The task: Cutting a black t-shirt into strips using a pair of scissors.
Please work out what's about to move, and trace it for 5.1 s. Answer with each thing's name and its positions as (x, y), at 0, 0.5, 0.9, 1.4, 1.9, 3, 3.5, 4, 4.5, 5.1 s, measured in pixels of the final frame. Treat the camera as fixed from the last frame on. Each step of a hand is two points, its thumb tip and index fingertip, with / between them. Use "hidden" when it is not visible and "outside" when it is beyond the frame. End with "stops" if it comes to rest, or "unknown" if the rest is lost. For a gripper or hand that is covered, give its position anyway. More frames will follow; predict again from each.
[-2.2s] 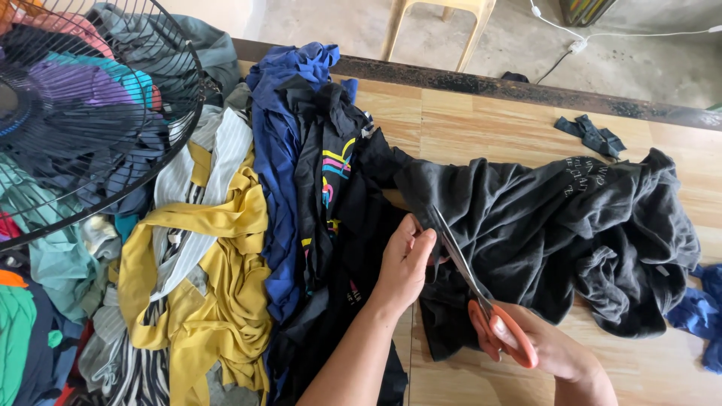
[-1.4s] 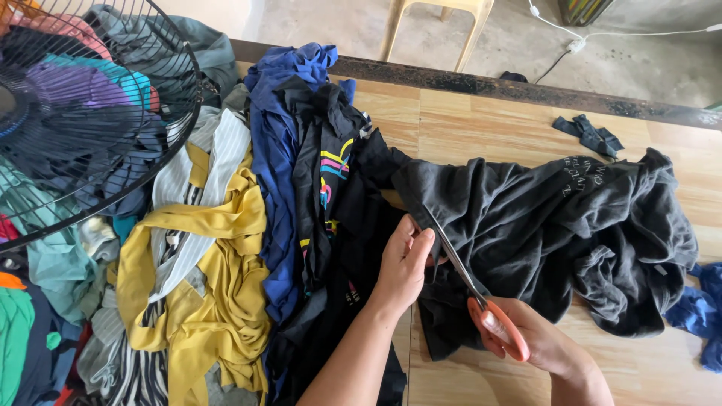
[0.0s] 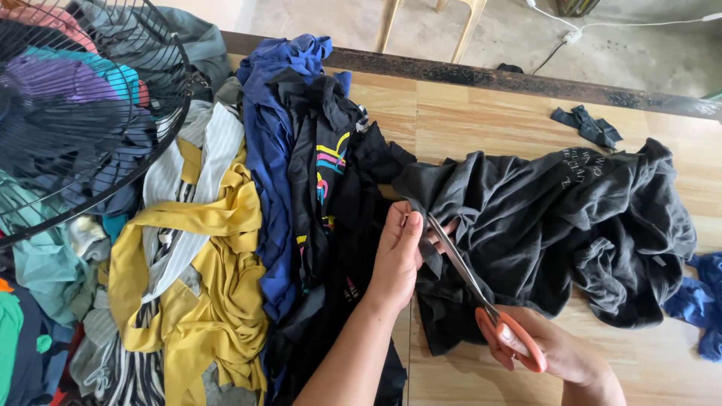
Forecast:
left hand: (416, 212)/(424, 219) (434, 222)/(445, 209) (406, 208)/(420, 209) (408, 209)/(424, 206) (416, 217)/(434, 221) (419, 218)/(433, 235) (384, 206)/(407, 212) (384, 203)/(384, 184) (405, 212)/(409, 190) (406, 210)/(416, 196)
right hand: (500, 325)/(494, 346) (493, 315)/(488, 339) (490, 327)/(494, 345) (489, 328)/(494, 346) (492, 328)/(493, 343) (487, 319)/(491, 335) (488, 341)/(495, 348) (488, 353)/(493, 352) (501, 351)/(492, 356) (487, 342)/(489, 353)

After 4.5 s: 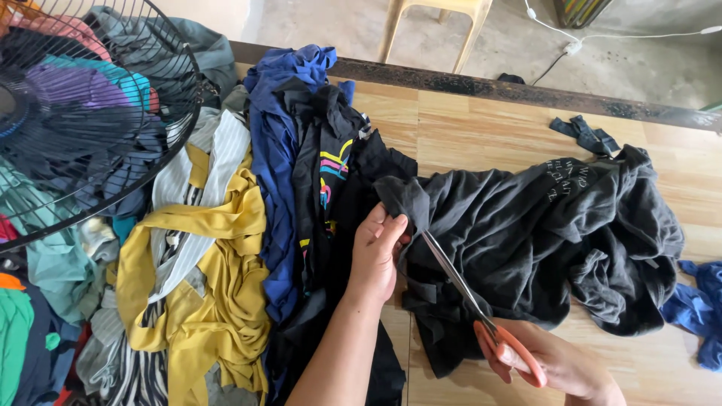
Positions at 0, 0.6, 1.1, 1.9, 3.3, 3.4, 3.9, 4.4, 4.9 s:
left hand: (405, 218)/(409, 196) (406, 216)/(416, 202) (432, 236)/(433, 205) (419, 219)/(426, 207) (425, 251)/(425, 261) (425, 250)/(425, 259) (421, 241)/(424, 246) (423, 242)/(427, 250) (413, 230)/(424, 221)
right hand: (499, 354)/(491, 360) (485, 346)/(488, 358) (492, 334)/(487, 348) (484, 326)/(489, 344) (487, 333)/(492, 348) stops

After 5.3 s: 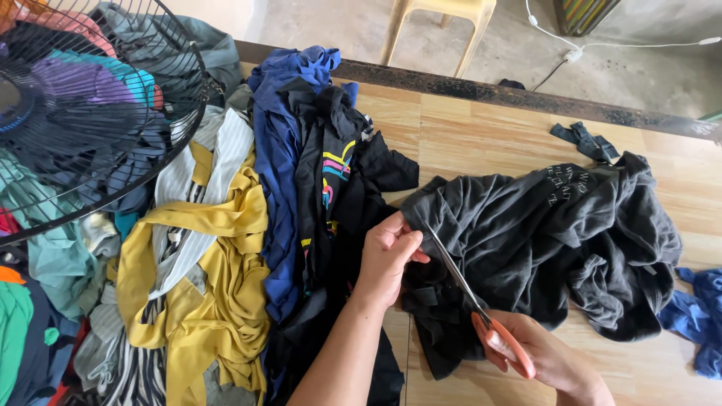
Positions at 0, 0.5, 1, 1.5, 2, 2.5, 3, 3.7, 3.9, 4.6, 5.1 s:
orange-handled scissors: (479, 311) (479, 305) (478, 305) (478, 299) (481, 305) (515, 241) (514, 170) (622, 244) (539, 205) (713, 369) (677, 262)
faded black t-shirt with white lettering: (539, 250) (543, 247) (541, 247) (542, 247) (543, 246) (542, 237) (541, 247) (547, 226) (549, 234) (563, 267) (567, 288)
left hand: (421, 234)/(428, 220) (443, 244)/(446, 234) (446, 253)/(447, 243) (437, 232)/(432, 220) (439, 237)/(432, 225) (456, 265)/(467, 240) (474, 283)/(478, 340) (449, 263)/(475, 250) (465, 308)/(506, 298) (498, 276)/(490, 267) (518, 260)/(494, 281)
right hand: (487, 332)/(487, 350) (488, 326)/(482, 346) (485, 330)/(481, 344) (485, 320)/(484, 338) (484, 324)/(481, 341) (504, 267)/(500, 269) (503, 188)/(515, 196) (555, 247)/(589, 261) (508, 225)/(553, 213) (633, 343)/(652, 360) (624, 245)/(655, 252)

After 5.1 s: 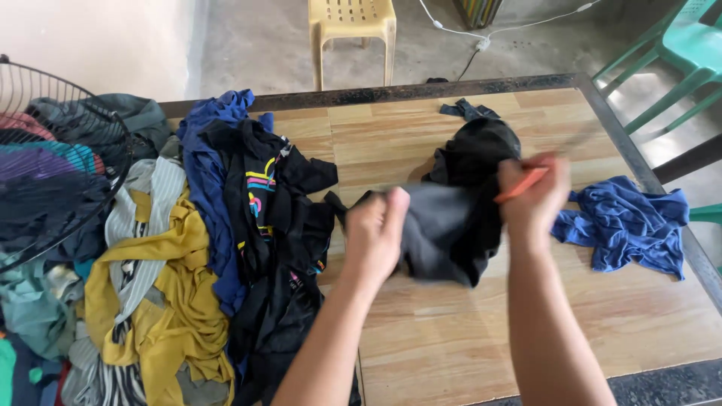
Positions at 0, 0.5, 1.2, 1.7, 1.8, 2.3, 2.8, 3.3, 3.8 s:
orange-handled scissors: (547, 166) (588, 201) (429, 307) (421, 300) (420, 299) (420, 294) (426, 295) stops
faded black t-shirt with white lettering: (463, 209) (466, 210) (454, 203) (445, 200) (444, 198) stops
left hand: (404, 192)/(398, 217) (367, 211)/(365, 205) (367, 223)/(364, 217) (371, 225)/(368, 215) (370, 224)/(367, 219) (370, 224)/(376, 226) (374, 227)/(381, 228) (374, 231)/(383, 225) (381, 235)/(388, 230)
right hand: (508, 164)/(530, 163) (553, 207)/(563, 212) (427, 320)/(432, 339) (413, 311)/(418, 328) (414, 310)/(419, 329) (410, 308)/(416, 317) (418, 310)/(425, 321) (415, 312)/(428, 326) (423, 307)/(428, 316)

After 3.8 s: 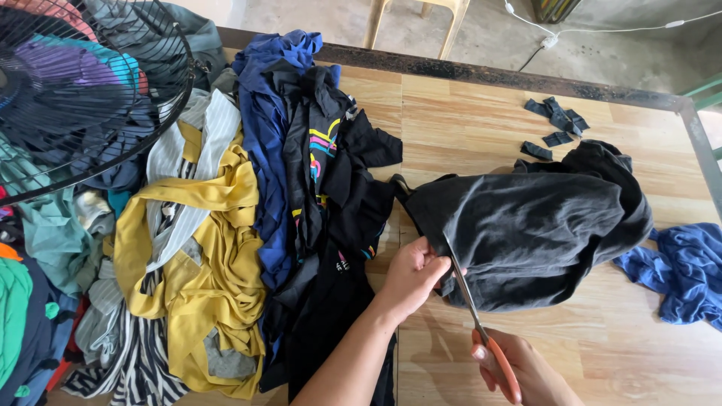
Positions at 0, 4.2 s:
left hand: (450, 257)/(457, 253) (432, 246)/(438, 237)

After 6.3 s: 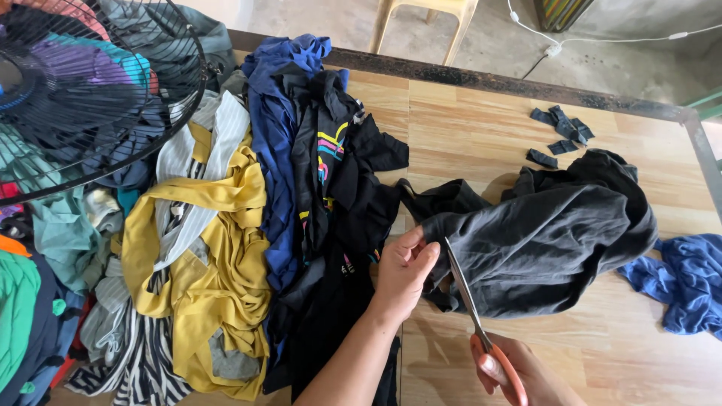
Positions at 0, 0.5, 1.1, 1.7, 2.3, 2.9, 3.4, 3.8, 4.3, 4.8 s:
orange-handled scissors: hidden (484, 343) (488, 349) (483, 347) (528, 307) (581, 261) outside (646, 266) (498, 256) (481, 260)
faded black t-shirt with white lettering: (537, 241) (537, 239) (535, 239) (534, 244) (532, 244) (526, 244) (568, 220) (534, 243) (542, 244) (541, 237)
left hand: (440, 246)/(446, 235) (426, 235)/(439, 246) (438, 247)/(448, 232) (445, 262)/(453, 245) (448, 269)/(459, 249) (444, 262)/(448, 254) (480, 217)/(460, 248) (441, 242)/(443, 242) (428, 245)/(437, 248) (426, 249)/(434, 247)

